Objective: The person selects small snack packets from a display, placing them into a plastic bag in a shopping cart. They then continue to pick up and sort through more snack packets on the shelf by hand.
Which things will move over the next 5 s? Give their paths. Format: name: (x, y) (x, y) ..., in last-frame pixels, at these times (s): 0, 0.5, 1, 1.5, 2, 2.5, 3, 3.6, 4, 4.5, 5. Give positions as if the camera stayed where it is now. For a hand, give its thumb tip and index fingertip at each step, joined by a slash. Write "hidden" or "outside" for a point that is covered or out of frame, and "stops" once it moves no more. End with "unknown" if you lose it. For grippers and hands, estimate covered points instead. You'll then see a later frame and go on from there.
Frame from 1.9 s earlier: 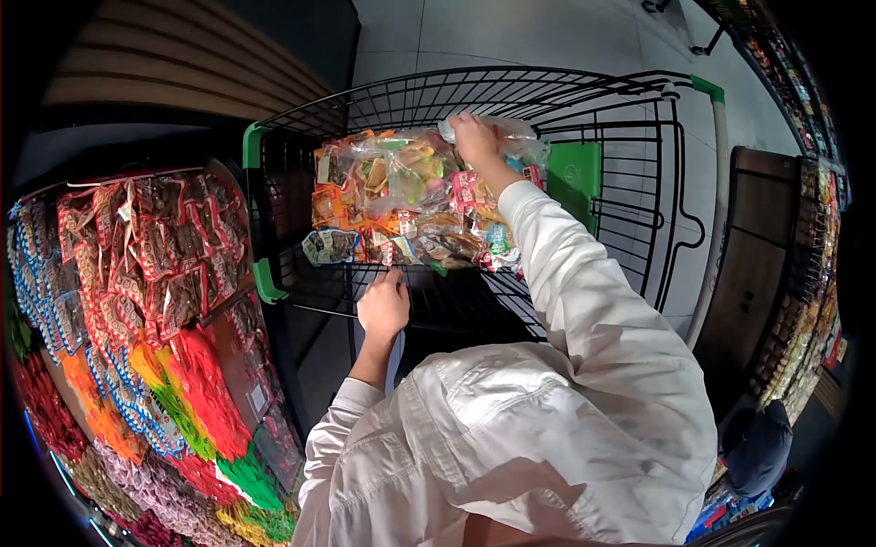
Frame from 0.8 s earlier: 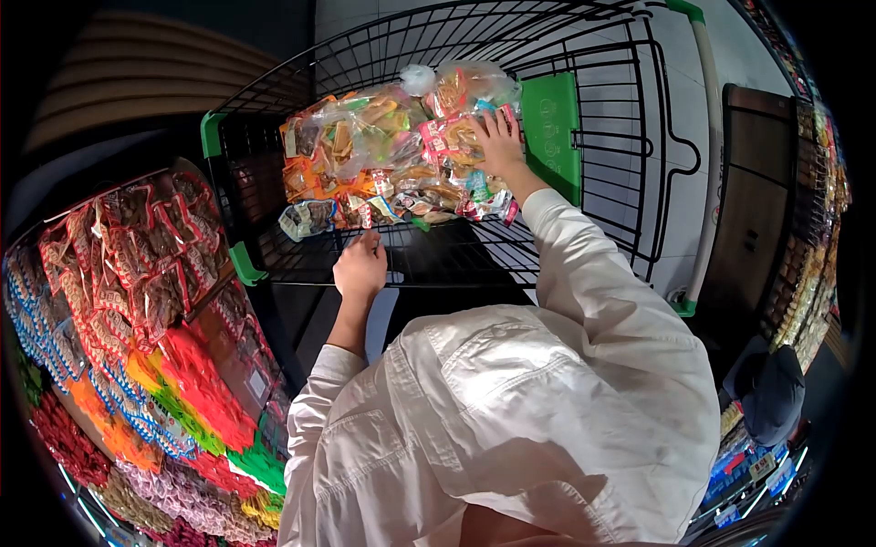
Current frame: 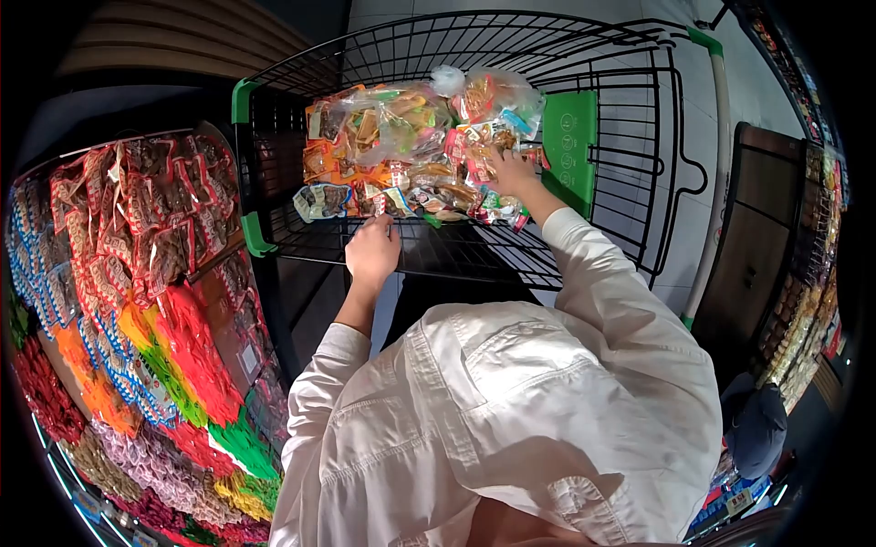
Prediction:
clear plastic bag of mixed snack packets: (389, 122) (389, 122) (389, 122) (389, 122) (389, 122) (389, 122) (389, 122) (396, 125) (402, 123) (416, 109) (427, 123)
pink-edged clear snack pack: (483, 148) (480, 156) (482, 171) (513, 165) (513, 165) (513, 165) (513, 165) (513, 165) (513, 165) (513, 165) hidden
left hand: (394, 230)/(388, 223) (393, 231)/(387, 223) (393, 232)/(386, 224) (390, 234)/(390, 225) (324, 221)/(320, 227) (357, 229)/(345, 241) (379, 233)/(372, 228) (367, 158)/(363, 154) (372, 151)/(374, 152) (389, 146)/(386, 150) (425, 178)/(419, 180)
right hand: (489, 185)/(493, 149) (473, 183)/(482, 145) (477, 196)/(483, 160) (454, 200)/(457, 191) (353, 251)/(358, 248) (378, 249)/(377, 249) (394, 256)/(401, 253) (398, 172)/(409, 146) (421, 139)/(427, 130) (449, 133)/(437, 120) (412, 111)/(430, 102)

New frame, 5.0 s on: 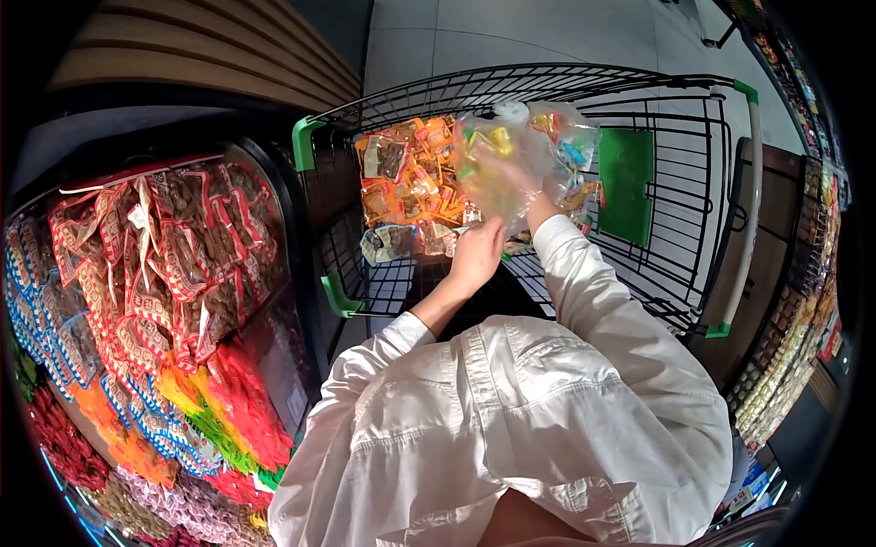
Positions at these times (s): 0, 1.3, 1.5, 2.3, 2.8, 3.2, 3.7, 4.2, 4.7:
clear plastic bag of mixed snack packets: (498, 167) (489, 168) (483, 163) (480, 172) (480, 415) (480, 415) hidden hidden hidden
bunch of yellow snack packets: hidden (479, 141) (479, 142) (524, 164) (343, 402) (282, 481) (317, 530) outside outside
orange snack packet: hidden hidden hidden hidden (342, 340) hidden hidden hidden outside
orange snack packet: hidden hidden hidden (512, 202) (390, 438) (327, 494) (344, 528) outside outside
left hand: (503, 230)/(496, 232) (498, 228)/(491, 229) (484, 224)/(480, 223) (435, 192)/(422, 185) (349, 466)/(298, 366) (272, 493)/(243, 465) (314, 543)/(299, 532) outside outside
right hand: (478, 151)/(492, 140) (473, 142)/(473, 137) (482, 142)/(498, 135) (533, 162)/(544, 133) (347, 401)/(339, 339) (287, 481)/(245, 465) (301, 528)/(287, 520) outside outside

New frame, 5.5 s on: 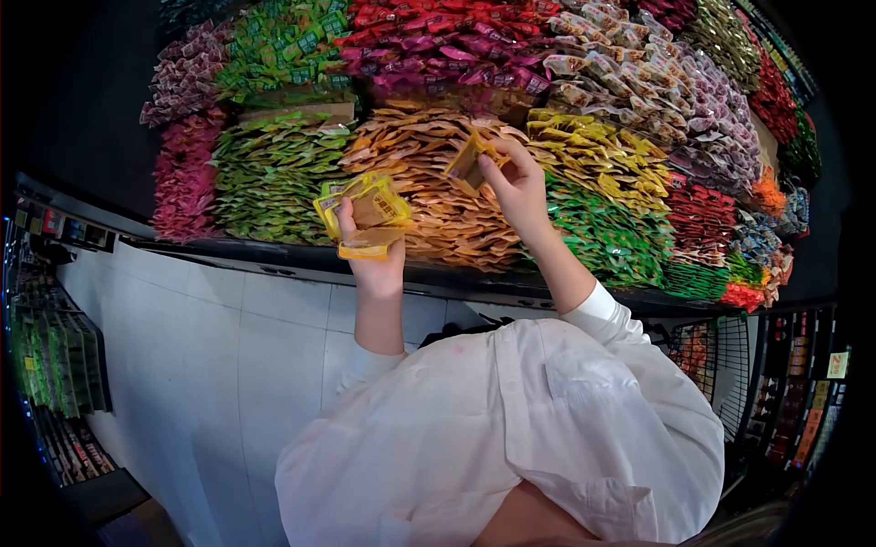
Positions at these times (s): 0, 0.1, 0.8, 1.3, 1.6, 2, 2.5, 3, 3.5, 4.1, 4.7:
bunch of yellow snack packets: (365, 215) (369, 215) (379, 216) (376, 224) (381, 230) (381, 242) (384, 250) (382, 255) (388, 253) (384, 261) (424, 246)
orange snack packet: (471, 161) (451, 164) (454, 167) (462, 173) (439, 162) (455, 159) (448, 169) (433, 165) (444, 178) hidden hidden
orange snack packet: (368, 243) (373, 244) (383, 250) (383, 257) (388, 261) (389, 273) (392, 283) (390, 287) (394, 286) (391, 293) (427, 283)
left hand: (344, 202)/(356, 189) (347, 202)/(359, 187) (356, 204)/(370, 184) (354, 214)/(368, 193) (361, 217)/(373, 196) (357, 227)/(373, 205) (359, 236)/(379, 213) (366, 253)/(375, 225) (369, 241)/(388, 216) (362, 244)/(379, 221) (409, 229)/(437, 214)
right hand: (481, 159)/(482, 145) (464, 173)/(466, 156) (461, 176)/(459, 164) (471, 178)/(475, 164) (450, 173)/(450, 167) (466, 164)/(469, 155) (457, 174)/(464, 172) (440, 175)/(440, 170) (452, 208)/(444, 186) (458, 191)/(456, 172) (443, 299)/(423, 269)

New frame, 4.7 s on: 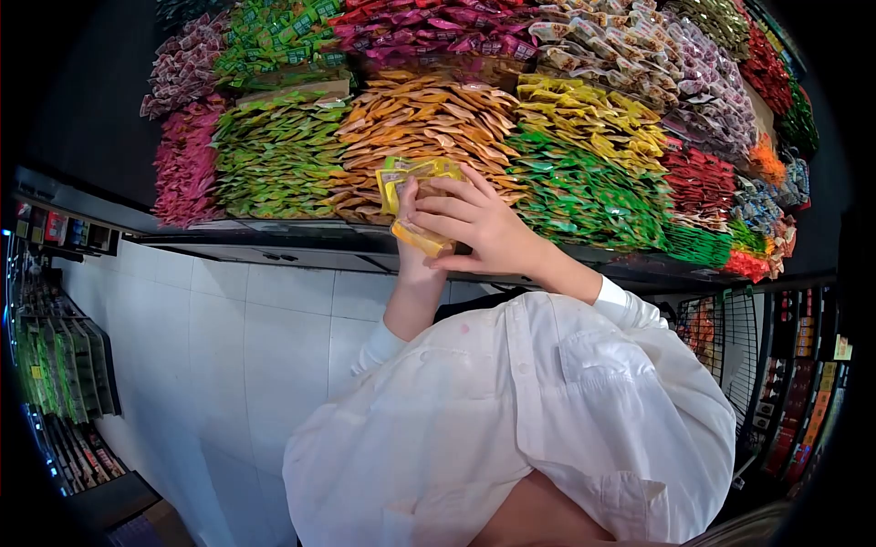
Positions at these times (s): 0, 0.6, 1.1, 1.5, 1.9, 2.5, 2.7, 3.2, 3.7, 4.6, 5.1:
bunch of yellow snack packets: (419, 198) (420, 215) (486, 223) (522, 216) (539, 225) (427, 187) (372, 176) (298, 174) (278, 178) (313, 149) (329, 142)
orange snack packet: (423, 235) (504, 166) (527, 157) (549, 166) (559, 185) (500, 116) (487, 59) (338, 61) (369, 46) (429, 74) hidden
left hand: (404, 184)/(431, 169) (399, 200)/(409, 186) (473, 224)/(489, 187) (521, 209)/(517, 184) (553, 233)/(533, 193) (433, 194)/(435, 150) (372, 179)/(374, 136) (292, 173)/(304, 138) (273, 180)/(285, 146) (307, 137)/(326, 121) (320, 134)/(340, 122)
right hand: (440, 251)/(417, 218) (517, 166)/(514, 149) (546, 207)/(537, 196) (575, 196)/(559, 163) (573, 182)/(548, 175) (508, 113)/(498, 105) (501, 51)/(494, 40) (349, 59)/(339, 49) (388, 40)/(379, 24) (439, 73)/(442, 70) (357, 98)/(364, 79)

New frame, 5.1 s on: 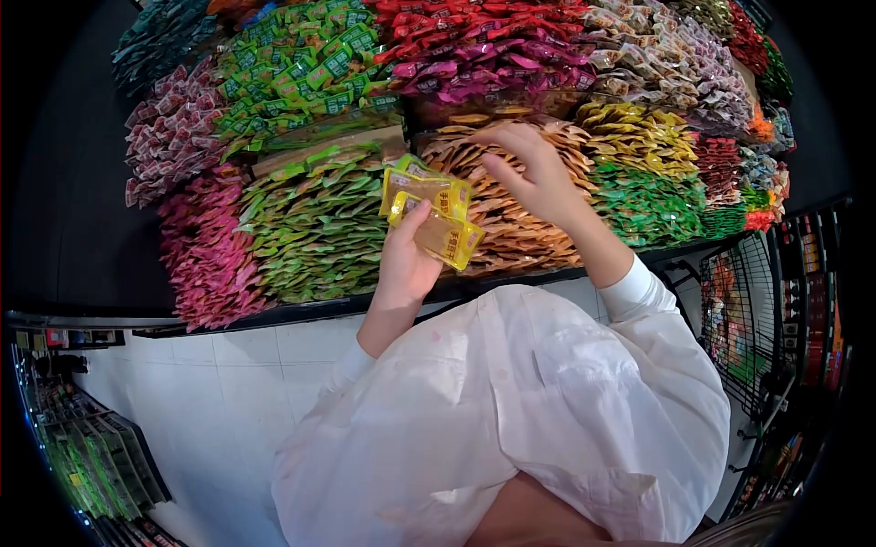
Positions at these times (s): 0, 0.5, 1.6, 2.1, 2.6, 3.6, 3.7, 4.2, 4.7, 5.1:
bunch of yellow snack packets: (431, 212) (451, 216) (669, 195) (675, 211) (678, 206) (649, 193) (649, 190) (666, 181) hidden hidden
yellow snack packet: (427, 193) (492, 149) (691, 149) (704, 163) (695, 155) (677, 163) (675, 163) hidden hidden hidden
yellow snack packet: (442, 235) (456, 232) (673, 208) (677, 226) (676, 212) (654, 205) (653, 203) (668, 195) (697, 161) (687, 144)
green snack packet: (409, 168) (435, 189) (664, 173) (671, 190) (680, 195) (640, 168) (639, 166) (660, 167) (663, 194) (658, 203)
left hand: (422, 205)/(435, 185) (441, 201)/(441, 173) (678, 195)/(666, 164) (683, 214)/(675, 183) (685, 214)/(682, 184) (652, 179)/(642, 158) (649, 174)/(640, 156) (665, 168)/(657, 156) (672, 198)/(667, 174) (667, 209)/(662, 180)
right hand: (482, 165)/(478, 138) (518, 154)/(514, 150) (693, 153)/(691, 144) (702, 166)/(703, 155) (699, 161)/(701, 150) (672, 178)/(677, 161) (671, 177)/(676, 163) (671, 201)/(673, 193) (709, 166)/(707, 157) (688, 151)/(687, 140)

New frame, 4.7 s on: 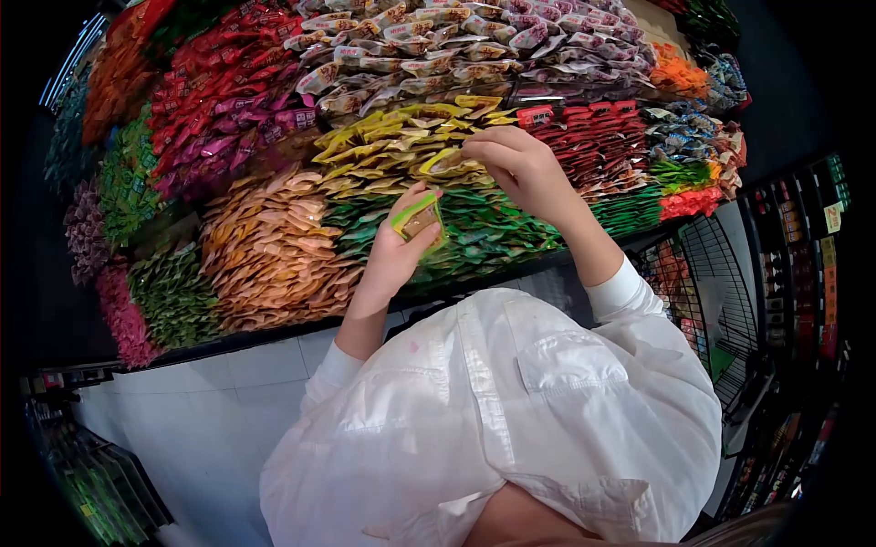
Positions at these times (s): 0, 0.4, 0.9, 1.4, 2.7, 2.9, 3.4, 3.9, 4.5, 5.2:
yellow snack packet: (450, 161) (464, 136) (455, 144) (452, 164) hidden hidden hidden hidden hidden hidden
green snack packet: (419, 220) (420, 231) (389, 222) (390, 209) (156, 285) (127, 290) (128, 299) (140, 298) (154, 307) (156, 296)
pink snack packet: hidden hidden (395, 252) (401, 244) (165, 323) (170, 328) (166, 335) (172, 333) (173, 330) (177, 326)
left hand: (435, 223)/(431, 190) (437, 237)/(431, 197) (380, 213)/(391, 186) (370, 206)/(380, 187) (161, 317)/(168, 306) (168, 325)/(172, 315) (167, 335)/(169, 326) (174, 332)/(174, 323) stops
right hand: (486, 160)/(470, 149) (470, 144)/(459, 130) (454, 165)/(453, 146) (450, 189)/(455, 166) (160, 283)/(160, 277) (133, 287)/(123, 282) (133, 300)/(125, 298) (145, 297)/(134, 296) (165, 303)/(151, 304) (162, 300)/(154, 294)

